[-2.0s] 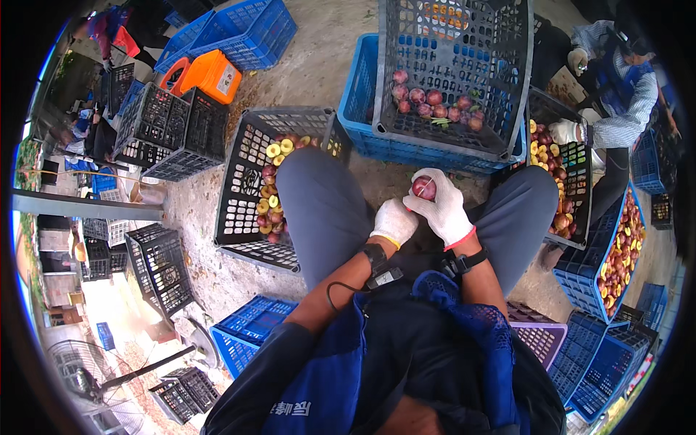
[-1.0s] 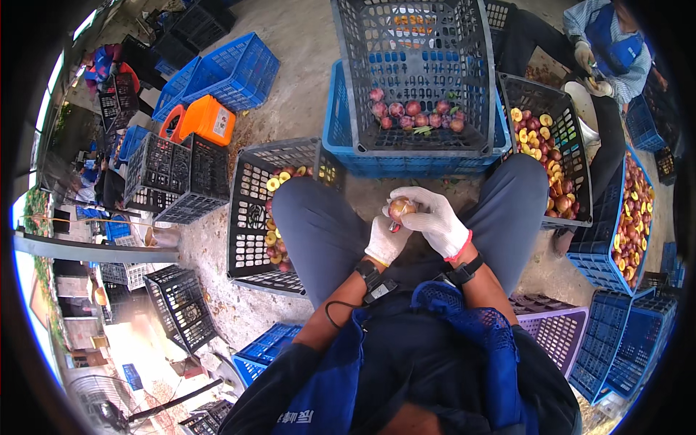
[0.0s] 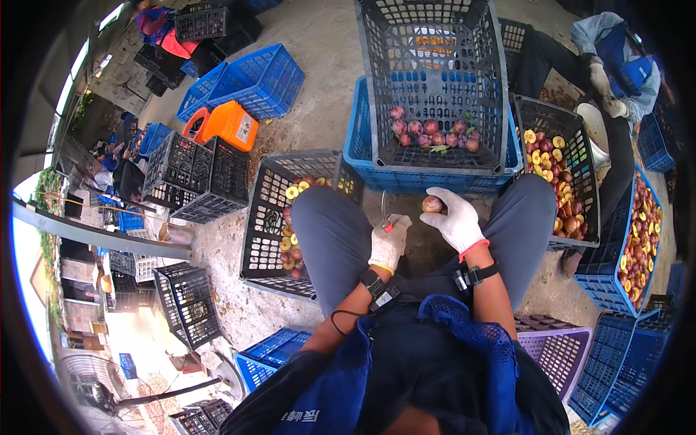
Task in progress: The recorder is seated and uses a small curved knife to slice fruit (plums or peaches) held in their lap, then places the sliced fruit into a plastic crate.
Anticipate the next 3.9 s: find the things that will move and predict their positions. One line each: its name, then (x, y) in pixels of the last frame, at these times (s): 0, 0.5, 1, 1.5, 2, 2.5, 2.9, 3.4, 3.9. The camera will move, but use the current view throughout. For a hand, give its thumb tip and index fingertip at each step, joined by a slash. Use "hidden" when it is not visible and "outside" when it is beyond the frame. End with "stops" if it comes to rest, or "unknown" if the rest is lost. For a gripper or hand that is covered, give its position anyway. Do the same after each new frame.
small curved knife with red handle: (385, 214) (382, 204) (410, 200) (410, 198) (433, 205) (445, 230) (366, 188) (356, 191) (355, 175)
red-purple plum: (433, 206) (405, 223) hidden hidden hidden hidden (420, 226) (417, 224) (410, 226)
left hand: (408, 222)/(409, 225) (400, 207)/(403, 213) (415, 206)/(411, 212) (416, 208)/(412, 213) (426, 209)/(420, 209) (429, 226)/(423, 220) (401, 194)/(401, 203) (382, 192)/(387, 200) (387, 168)/(392, 177)
right hand: (427, 219)/(432, 194) (405, 234)/(407, 212) (423, 201)/(415, 204) (421, 196)/(410, 201) (428, 211)/(420, 212) (425, 220)/(417, 220) (416, 204)/(415, 221) (421, 195)/(409, 220) (410, 204)/(402, 222)

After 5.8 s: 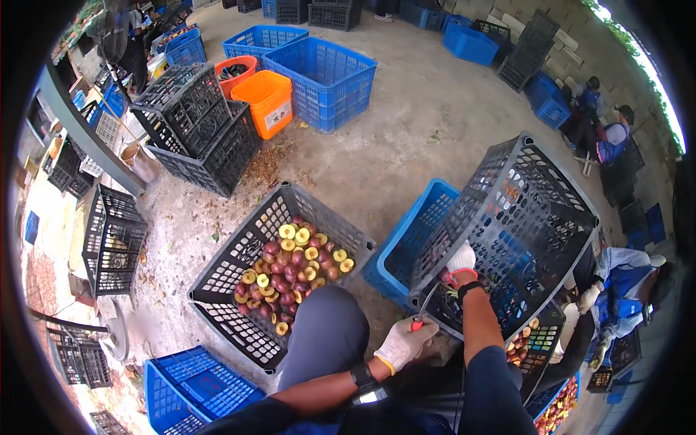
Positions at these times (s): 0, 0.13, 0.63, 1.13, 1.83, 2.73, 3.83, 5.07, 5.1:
small curved knife with red handle: (423, 310) (386, 303) (404, 312) (406, 343) (406, 362) (379, 354) (405, 366) (395, 353) (398, 352)
dusky purple plum: hidden hidden (458, 326) (413, 358) (405, 363) (384, 367) (426, 367) (408, 357) (411, 357)
left hand: (421, 320)/(420, 325) (401, 314)/(402, 319) (419, 330)/(419, 334) (416, 358)/(414, 356) (395, 372)/(404, 348) (365, 373)/(360, 377) (403, 378)/(405, 373) (391, 368)/(389, 368) (394, 367)/(392, 367)
right hand: (426, 239)/(429, 231) (417, 230)/(417, 229) (478, 325)/(460, 321) (404, 373)/(422, 351) (410, 369)/(416, 359) (395, 372)/(393, 364) (419, 389)/(425, 363) (401, 377)/(409, 358) (402, 376)/(411, 355)

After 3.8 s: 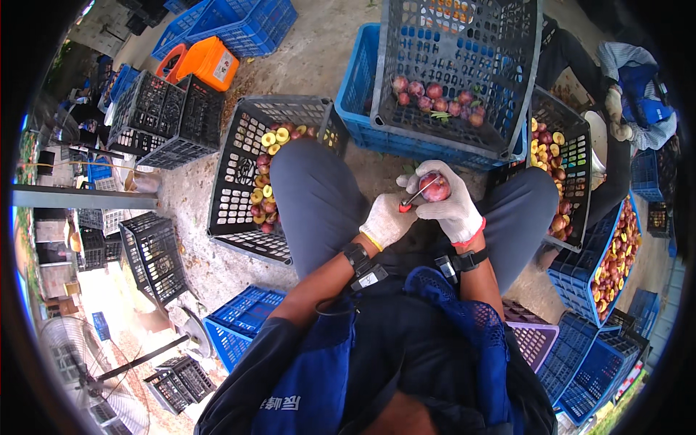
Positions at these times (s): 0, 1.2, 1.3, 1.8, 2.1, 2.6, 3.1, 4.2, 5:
small curved knife with red handle: (416, 196) (416, 190) (417, 187) (408, 192) (406, 197) (405, 200) (405, 200) (416, 200) (367, 173)
dusky purple plum: (434, 187) (423, 185) (423, 182) (415, 191) (415, 198) (415, 201) (415, 201) (439, 196) (395, 199)
left hand: (417, 212)/(420, 206) (415, 209)/(414, 211) (416, 206)/(416, 208) (414, 202)/(415, 207) (413, 208)/(416, 206) (415, 211)/(415, 210) (414, 209)/(415, 204) (407, 221)/(398, 222) (392, 178)/(396, 183)
right hand: (422, 213)/(419, 175) (412, 209)/(415, 182) (408, 204)/(413, 177) (406, 215)/(409, 180) (409, 219)/(409, 183) (410, 220)/(409, 184) (408, 225)/(410, 187) (446, 196)/(441, 191) (393, 211)/(400, 185)

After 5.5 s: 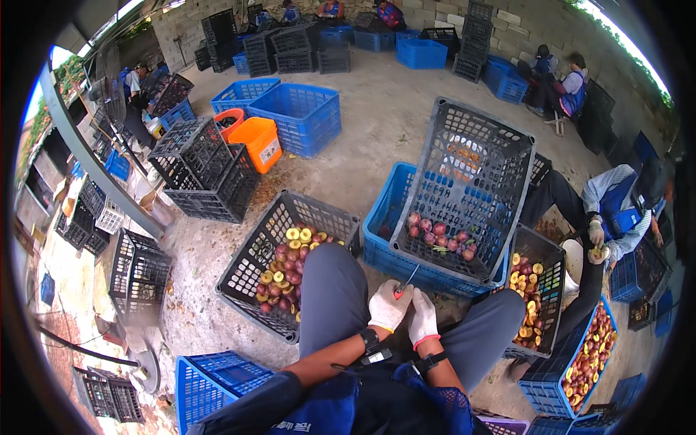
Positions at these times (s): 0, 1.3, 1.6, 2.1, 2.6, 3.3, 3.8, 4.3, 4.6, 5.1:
small curved knife with red handle: (406, 283) (383, 288) (389, 270) (379, 264) (334, 254) (396, 263) (389, 262) (391, 256) (389, 257) (393, 268)
dusky purple plum: hidden (404, 296) (422, 288) (438, 256) (312, 218) hidden hidden hidden hidden hidden
red plum: (439, 228) (439, 228) (439, 228) (439, 228) (439, 228) (439, 228) (439, 228) (439, 219) (438, 211) (432, 282)
left hand: (411, 287)/(402, 292) (401, 287)/(402, 295) (401, 275)/(405, 289) (399, 273)/(401, 283) (372, 258)/(371, 265) (406, 271)/(403, 275) (407, 270)/(406, 276) (408, 268)/(408, 271) (406, 267)/(406, 273) (408, 281)/(409, 284)
right hand: (415, 292)/(408, 289) (413, 279)/(408, 286) (430, 274)/(423, 281) (459, 250)/(443, 251) (395, 209)/(378, 211) (551, 250)/(553, 247) (440, 218)/(444, 217) (428, 232)/(435, 229) (438, 203)/(435, 215) (447, 273)/(429, 275)

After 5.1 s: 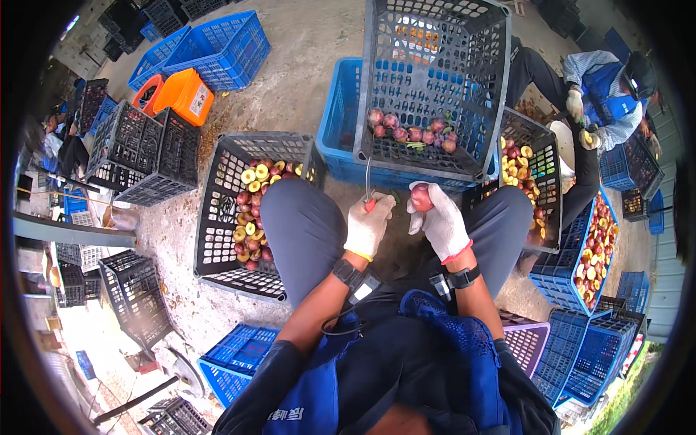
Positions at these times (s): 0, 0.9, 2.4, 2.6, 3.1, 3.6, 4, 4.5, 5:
small curved knife with red handle: (368, 188) (399, 207) (392, 215) (397, 204) (377, 206) (405, 220) (394, 222) (399, 217) (398, 214)
red plum: (421, 197) (416, 213) (400, 211) (403, 208) (421, 206) (419, 210) (415, 207) (411, 210) (406, 217)
left hand: (391, 200)/(392, 203) (406, 227)/(396, 200) (393, 238)/(395, 238) (394, 233)/(395, 234) (403, 231)/(407, 231) (408, 228)/(402, 232) (399, 225)/(396, 222) (401, 227)/(400, 221) (401, 232)/(403, 232)
right hand: (438, 183)/(414, 188) (428, 198)/(410, 203) (386, 221)/(396, 207) (390, 215)/(398, 202) (428, 196)/(413, 198) (446, 205)/(411, 199) (404, 215)/(405, 200) (395, 221)/(399, 204) (392, 232)/(396, 209)

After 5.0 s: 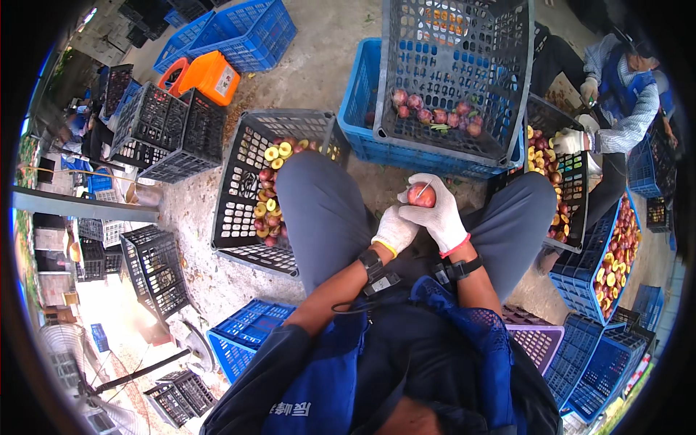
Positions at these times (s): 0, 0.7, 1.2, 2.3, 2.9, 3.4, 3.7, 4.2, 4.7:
small curved knife with red handle: (416, 196) (415, 205) (414, 207) (422, 216) (370, 187) (369, 168) (395, 167) (433, 194) (413, 168)
red plum: (421, 196) (427, 206) (429, 208) (451, 201) (405, 208) hidden hidden hidden hidden
left hand: (418, 215)/(421, 215) (422, 218)/(422, 215) (422, 217)/(422, 214) (424, 227)/(415, 230) (393, 189)/(396, 194) (397, 186)/(391, 191) (408, 178)/(406, 188) (426, 188)/(423, 187) (412, 178)/(406, 182)
right hand: (405, 210)/(411, 187) (421, 218)/(422, 192) (419, 226)/(423, 197) (437, 217)/(456, 186) (402, 215)/(404, 201) (413, 184)/(413, 186) (417, 180)/(410, 186) (421, 187)/(405, 183) (422, 171)/(406, 173)

